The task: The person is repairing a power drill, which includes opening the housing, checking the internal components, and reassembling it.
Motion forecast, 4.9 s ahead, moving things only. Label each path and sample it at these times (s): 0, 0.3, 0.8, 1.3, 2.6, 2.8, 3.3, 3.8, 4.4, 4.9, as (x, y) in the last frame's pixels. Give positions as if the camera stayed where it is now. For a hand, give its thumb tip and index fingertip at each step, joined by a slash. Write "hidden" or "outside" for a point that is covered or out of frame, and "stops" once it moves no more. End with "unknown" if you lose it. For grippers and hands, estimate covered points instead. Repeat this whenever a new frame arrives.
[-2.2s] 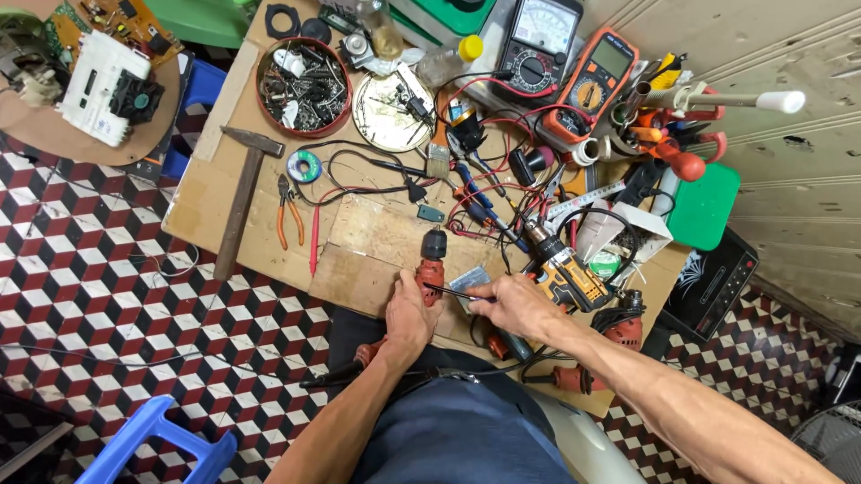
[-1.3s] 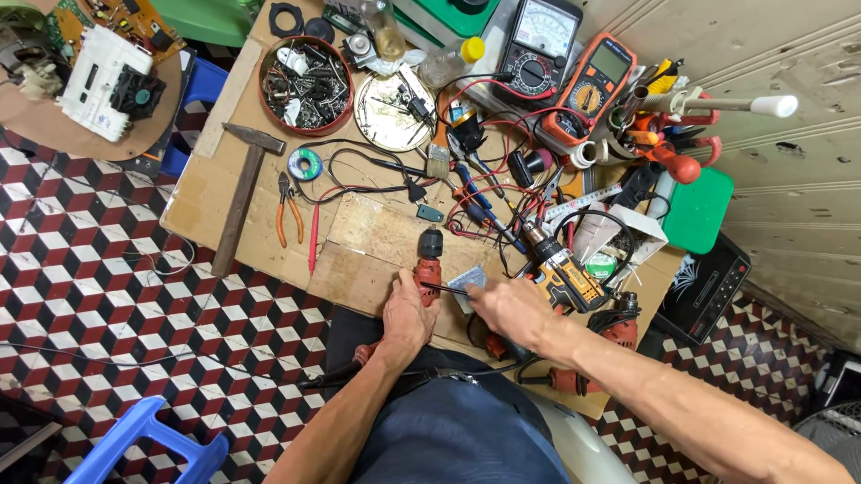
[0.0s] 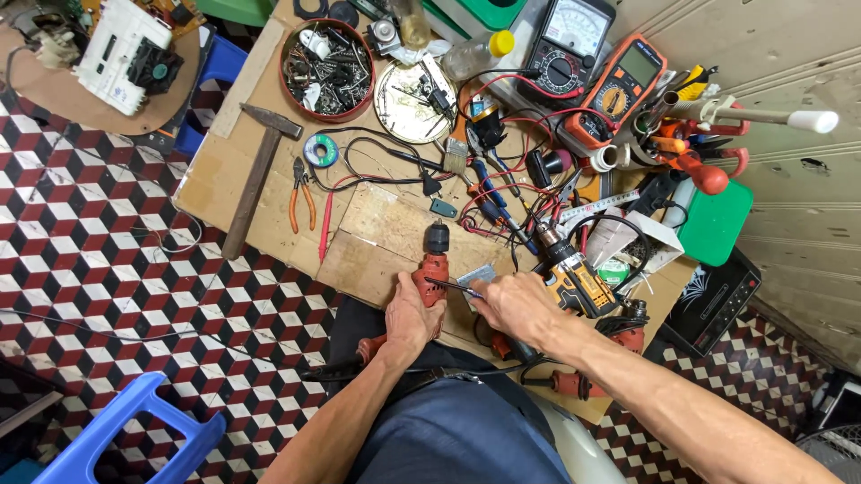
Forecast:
red corded power drill: (425, 296) (427, 291) (430, 291) (462, 295) (460, 296) (461, 298) (464, 297) (463, 292) (466, 292) (454, 265)
purple-handled screwdriver: (476, 294) (479, 293) (487, 299) (510, 305) (480, 293) (478, 290) (481, 296) (484, 300) (484, 304) (486, 288)
left hand: (444, 304)/(413, 284) (445, 302)/(411, 282) (448, 305)/(414, 277) (476, 312)/(450, 276) (470, 318)/(446, 281) (468, 314)/(445, 284) (478, 306)/(450, 287) (467, 311)/(448, 278) (480, 312)/(451, 279) (465, 279)/(438, 250)
right hand: (476, 301)/(476, 288) (468, 289)/(470, 283) (484, 296)/(476, 301) (517, 313)/(508, 300) (476, 291)/(477, 290) (473, 293)/(475, 290) (471, 300)/(475, 305) (480, 304)/(483, 299) (485, 322)/(487, 326) (485, 297)/(493, 293)

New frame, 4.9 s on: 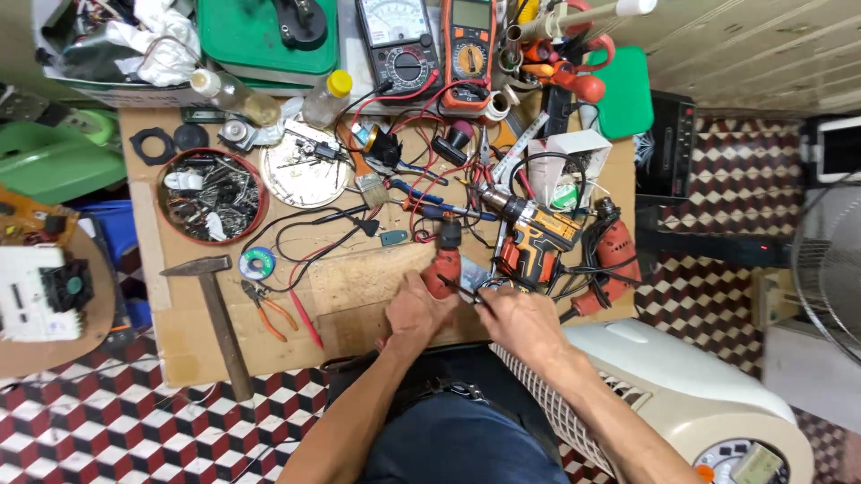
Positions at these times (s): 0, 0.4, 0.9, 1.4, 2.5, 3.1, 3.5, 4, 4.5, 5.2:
red corded power drill: (439, 285) (432, 292) (428, 294) (440, 282) (466, 288) (460, 295) (458, 289) (458, 280) (465, 277) (469, 273)
purple-handled screwdriver: (478, 300) (479, 275) (473, 276) (456, 250) (570, 279) (554, 281) (507, 254) (509, 255) stops
left hand: (455, 292)/(418, 280) (444, 297)/(398, 290) (443, 288)/(405, 295) (425, 284)/(414, 281) (487, 285)/(432, 244) (483, 284)/(436, 254) (481, 289)/(431, 252) (482, 292)/(436, 250) (485, 295)/(439, 248) (489, 293)/(464, 256)
right hand: (481, 309)/(485, 299) (487, 284)/(480, 269) (470, 289)/(472, 282) (440, 263)/(453, 262) (562, 262)/(551, 253) (544, 297)/(539, 291) (485, 268)/(484, 258) (482, 283)/(484, 258) (485, 291)/(492, 264) (491, 290)/(483, 256)

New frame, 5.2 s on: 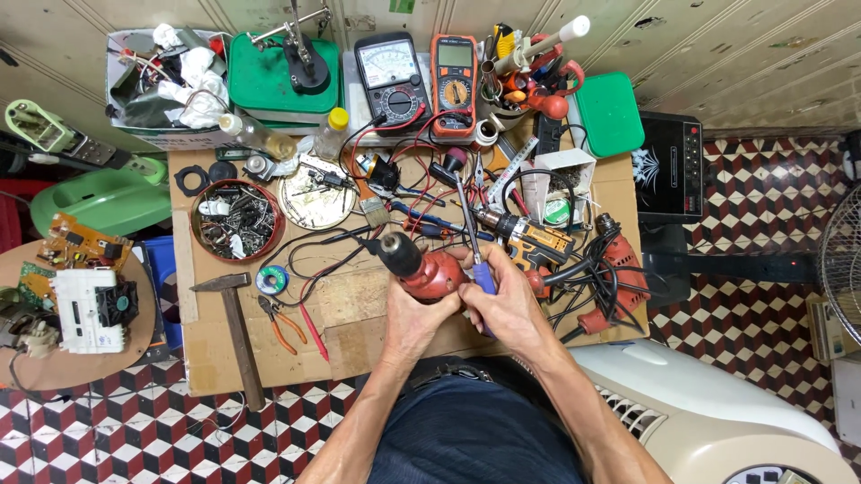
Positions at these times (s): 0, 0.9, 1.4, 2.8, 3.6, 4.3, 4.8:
red corded power drill: (444, 274) (427, 281) stops
purple-handled screwdriver: (478, 261) (478, 262) (470, 268) (491, 255) (476, 265) (501, 273) (522, 298)
left hand: (464, 293)/(441, 260) (439, 270)/(412, 254) (438, 273)/(413, 264) (446, 274)/(419, 258) (445, 275)/(433, 263) (445, 281)/(418, 259) (445, 278)/(423, 263)
right hand: (463, 289)/(455, 257) (519, 302)/(541, 257) (480, 268)/(507, 240) (455, 260)/(456, 251) (443, 271)/(440, 260) (457, 270)/(459, 258) (460, 272)/(465, 259)

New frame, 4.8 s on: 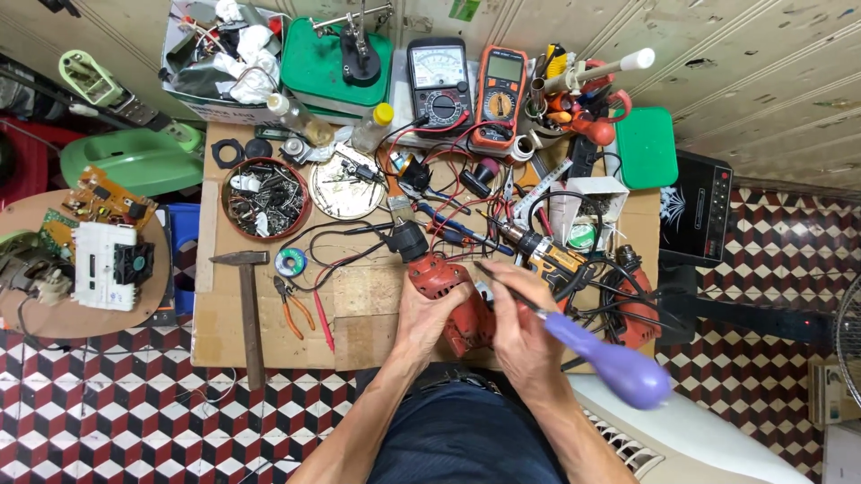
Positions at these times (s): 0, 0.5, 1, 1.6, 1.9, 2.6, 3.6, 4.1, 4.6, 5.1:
red corded power drill: (448, 293) (439, 298) (440, 306) (432, 286) (420, 287) (420, 287) (413, 294) (422, 284) (401, 285) (400, 283)
purple-handled screwdriver: (553, 321) (636, 275) (472, 290) (482, 254) (470, 258) (467, 266) (432, 260) (432, 248) stops
red-handled screwdriver: (581, 125) (581, 125) (581, 125) (581, 125) (581, 125) (581, 125) (581, 125) (581, 125) (581, 125) (574, 90)
left hand: (468, 288)/(447, 269) (445, 303)/(433, 273) (447, 332)/(438, 275) (421, 324)/(410, 294) (405, 320)/(401, 293) (400, 319)/(399, 297) (323, 323)/(329, 329) (400, 281)/(393, 262) (385, 307)/(382, 254) (383, 315)/(382, 257)
right hand: (492, 286)/(499, 274) (578, 280)/(564, 284) (489, 311)/(489, 306) (486, 280)/(484, 279) (469, 283)/(472, 288) (465, 291)/(472, 296) (455, 288)/(477, 261) (470, 292)/(496, 266) (560, 198)/(566, 190) (568, 116)/(586, 108)

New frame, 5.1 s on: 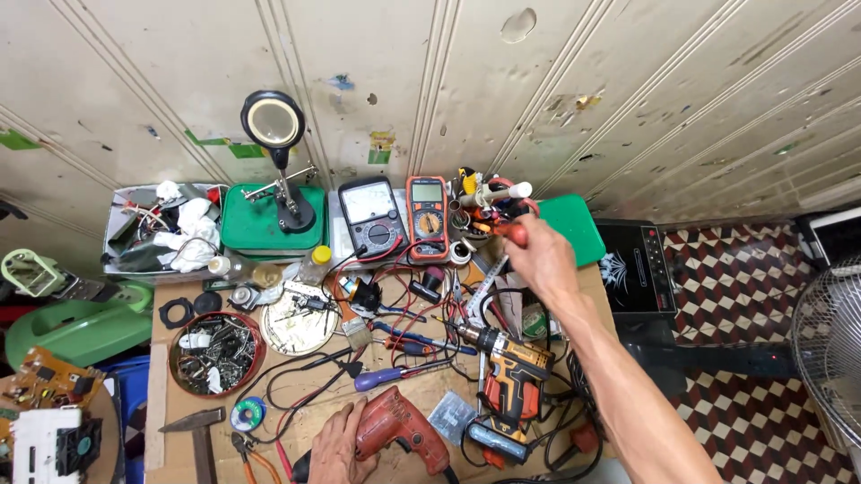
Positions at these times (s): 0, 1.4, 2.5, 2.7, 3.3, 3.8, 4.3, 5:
red corded power drill: (385, 419) (412, 425) (414, 423) (412, 423) (415, 427) (411, 421) (410, 421) (399, 423)
red-handled screwdriver: (500, 229) outside outside outside outside outside outside outside
left hand: (373, 461)/(362, 394) (390, 480)/(377, 420) (397, 483)/(380, 411) (396, 483)/(378, 411) outside/(379, 414) (394, 481)/(376, 410) (387, 476)/(378, 407) (384, 480)/(364, 411)
right hand: (505, 242)/(518, 231) outside outside outside outside outside outside outside

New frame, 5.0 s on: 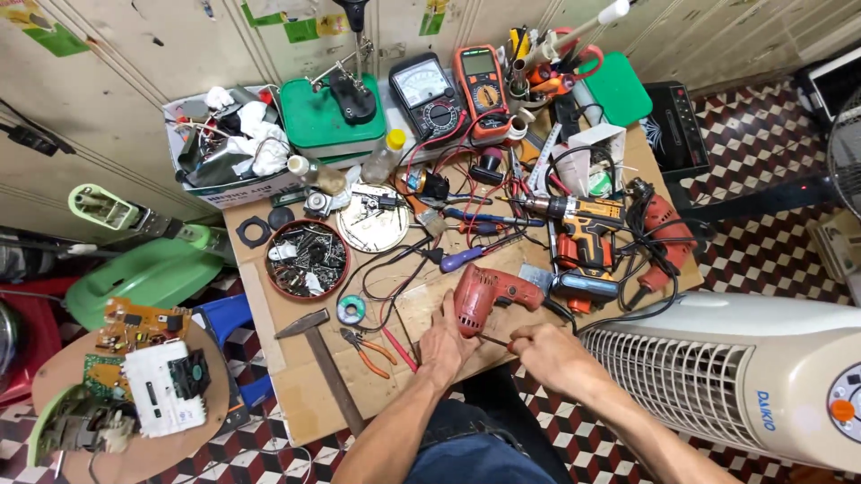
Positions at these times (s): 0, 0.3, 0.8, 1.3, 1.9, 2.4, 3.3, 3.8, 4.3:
right hand: (515, 341)/(511, 346) (524, 352)/(517, 355) (530, 368)/(527, 377) (516, 352)/(523, 343) (516, 361)/(540, 359) (518, 364)/(529, 354) (530, 368)/(510, 339) (533, 369)/(527, 337) (525, 359)/(509, 334)

